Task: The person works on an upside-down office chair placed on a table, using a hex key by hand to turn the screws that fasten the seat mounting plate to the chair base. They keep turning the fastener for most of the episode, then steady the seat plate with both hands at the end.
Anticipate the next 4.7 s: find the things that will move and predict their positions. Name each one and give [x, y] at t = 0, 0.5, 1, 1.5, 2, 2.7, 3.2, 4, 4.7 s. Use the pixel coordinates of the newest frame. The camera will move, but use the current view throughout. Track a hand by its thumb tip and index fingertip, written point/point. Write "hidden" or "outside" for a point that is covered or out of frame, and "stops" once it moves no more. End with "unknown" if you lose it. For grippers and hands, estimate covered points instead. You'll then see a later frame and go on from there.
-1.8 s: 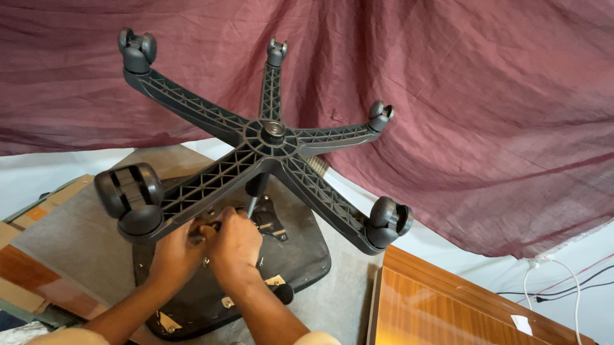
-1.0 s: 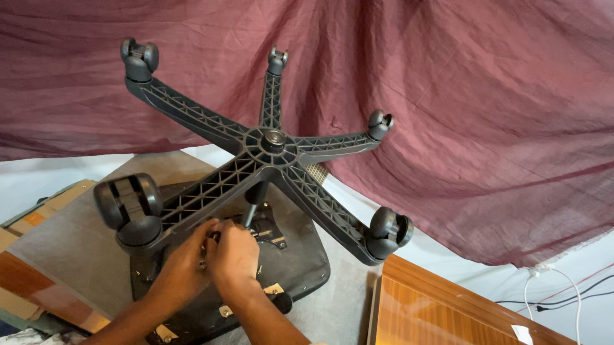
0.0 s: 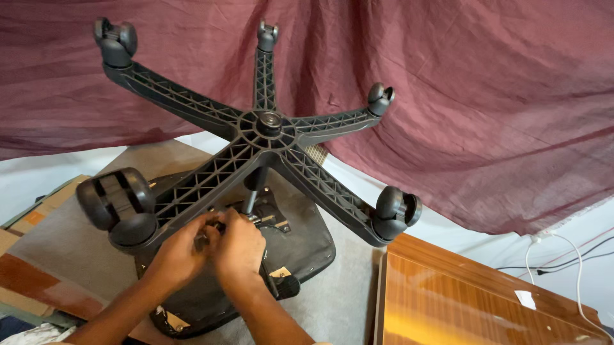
left hand: [217, 246]/[218, 220] [214, 242]/[224, 216] [207, 238]/[212, 208] [205, 233]/[204, 215] [203, 242]/[198, 235] [204, 234]/[199, 235] [199, 233]/[202, 216] [208, 240]/[206, 225] [215, 231]/[208, 211]
right hand: [209, 228]/[221, 224] [213, 228]/[224, 222] [204, 223]/[213, 222] [199, 223]/[207, 218] [201, 229]/[211, 223] [199, 226]/[215, 224] [202, 229]/[208, 221] [200, 231]/[206, 223] [207, 229]/[214, 218]

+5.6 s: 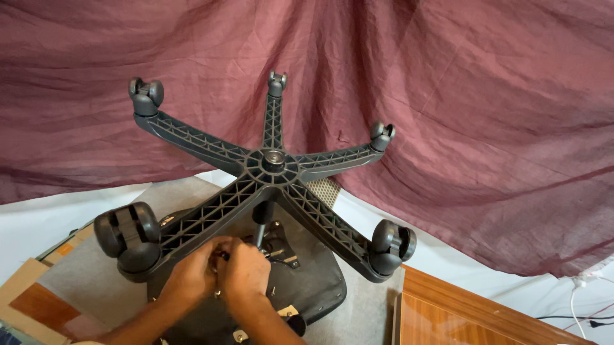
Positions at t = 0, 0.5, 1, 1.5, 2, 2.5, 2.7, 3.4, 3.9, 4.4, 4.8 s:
left hand: [223, 265]/[229, 242] [229, 269]/[226, 238] [224, 267]/[226, 242] [229, 271]/[226, 235] [222, 266]/[220, 249] [222, 267]/[220, 245] [215, 262]/[212, 246] stops
right hand: [217, 260]/[229, 252] [217, 262]/[222, 254] [216, 261]/[227, 249] [221, 260]/[221, 254] [212, 259]/[219, 256] [213, 262]/[221, 254] [212, 262]/[224, 259] [212, 262]/[220, 249] [210, 262]/[225, 247] [212, 256]/[226, 253] [211, 257]/[214, 254]

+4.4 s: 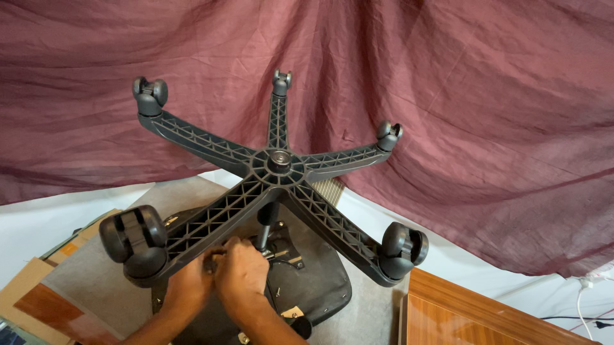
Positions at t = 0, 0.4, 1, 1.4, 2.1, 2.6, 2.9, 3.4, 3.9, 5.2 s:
left hand: [220, 265]/[217, 248] [224, 267]/[220, 249] [224, 265]/[218, 252] [228, 267]/[223, 257] [228, 261]/[225, 254] [212, 263]/[215, 250] [219, 261]/[213, 252] [226, 267]/[222, 259] [225, 264]/[223, 254] [231, 267]/[231, 249]
right hand: [217, 257]/[231, 253] [215, 258]/[219, 255] [214, 261]/[220, 253] [214, 264]/[230, 257] [221, 256]/[231, 254] [219, 254]/[230, 255] [219, 258]/[221, 251] [217, 265]/[226, 256] [210, 261]/[222, 258] [224, 262]/[228, 254]

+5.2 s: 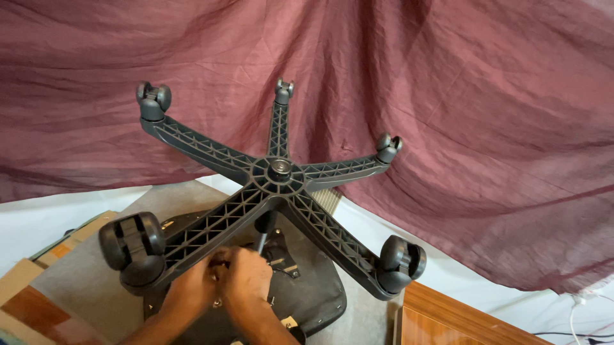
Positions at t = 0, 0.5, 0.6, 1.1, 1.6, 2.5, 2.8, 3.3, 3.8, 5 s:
right hand: [219, 269]/[223, 261] [227, 266]/[236, 261] [222, 268]/[235, 262] [218, 269]/[228, 262] [222, 267]/[229, 261] [220, 267]/[218, 260] [217, 267]/[223, 262] [220, 263]/[225, 257] [216, 266]/[224, 264] [218, 267]/[220, 261]

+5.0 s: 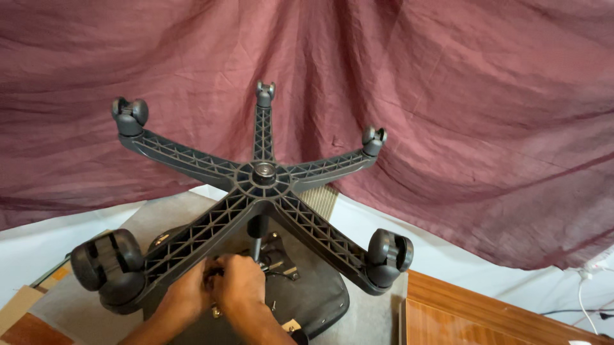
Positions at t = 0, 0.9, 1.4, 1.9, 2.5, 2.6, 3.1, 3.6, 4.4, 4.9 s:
black T-handle hex key: [213, 274] [216, 276] [214, 273] [214, 270] [204, 280] stops
left hand: [218, 285]/[214, 260] [216, 278]/[212, 261] [219, 282]/[217, 266] [219, 286]/[212, 258] [217, 288]/[204, 275] [217, 287]/[201, 271] [222, 286]/[216, 273] [215, 284]/[208, 272] [213, 290]/[211, 278] [207, 287]/[203, 283]
right hand: [215, 276]/[217, 270] [219, 282]/[224, 276] [215, 284]/[215, 276] [220, 274]/[214, 260] [209, 284]/[202, 270] [210, 284]/[203, 270] [208, 284]/[210, 268] [205, 284]/[213, 270] [204, 282]/[213, 271] [200, 280]/[219, 271]

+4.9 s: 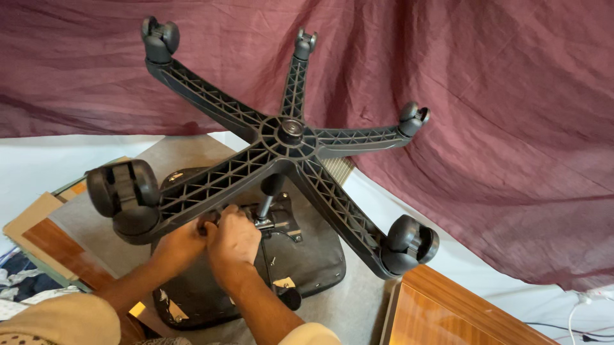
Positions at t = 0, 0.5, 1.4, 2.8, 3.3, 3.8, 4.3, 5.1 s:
black T-handle hex key: [209, 223] [211, 226] [182, 236] [184, 256] [201, 244] [199, 253] [319, 213] [327, 231]
left hand: [213, 231]/[209, 226] [213, 232]/[215, 209] [170, 223]/[166, 211] [183, 239]/[181, 240] [213, 248]/[205, 239] [217, 261]/[207, 246] [236, 271]/[223, 248] [233, 236]/[231, 228]
right hand: [208, 224]/[227, 219] [207, 227]/[225, 223] [278, 263]/[275, 258] [299, 241]/[297, 241] [303, 236]/[308, 229] [313, 194]/[311, 197] [305, 201]/[314, 208] [323, 226]/[333, 223]

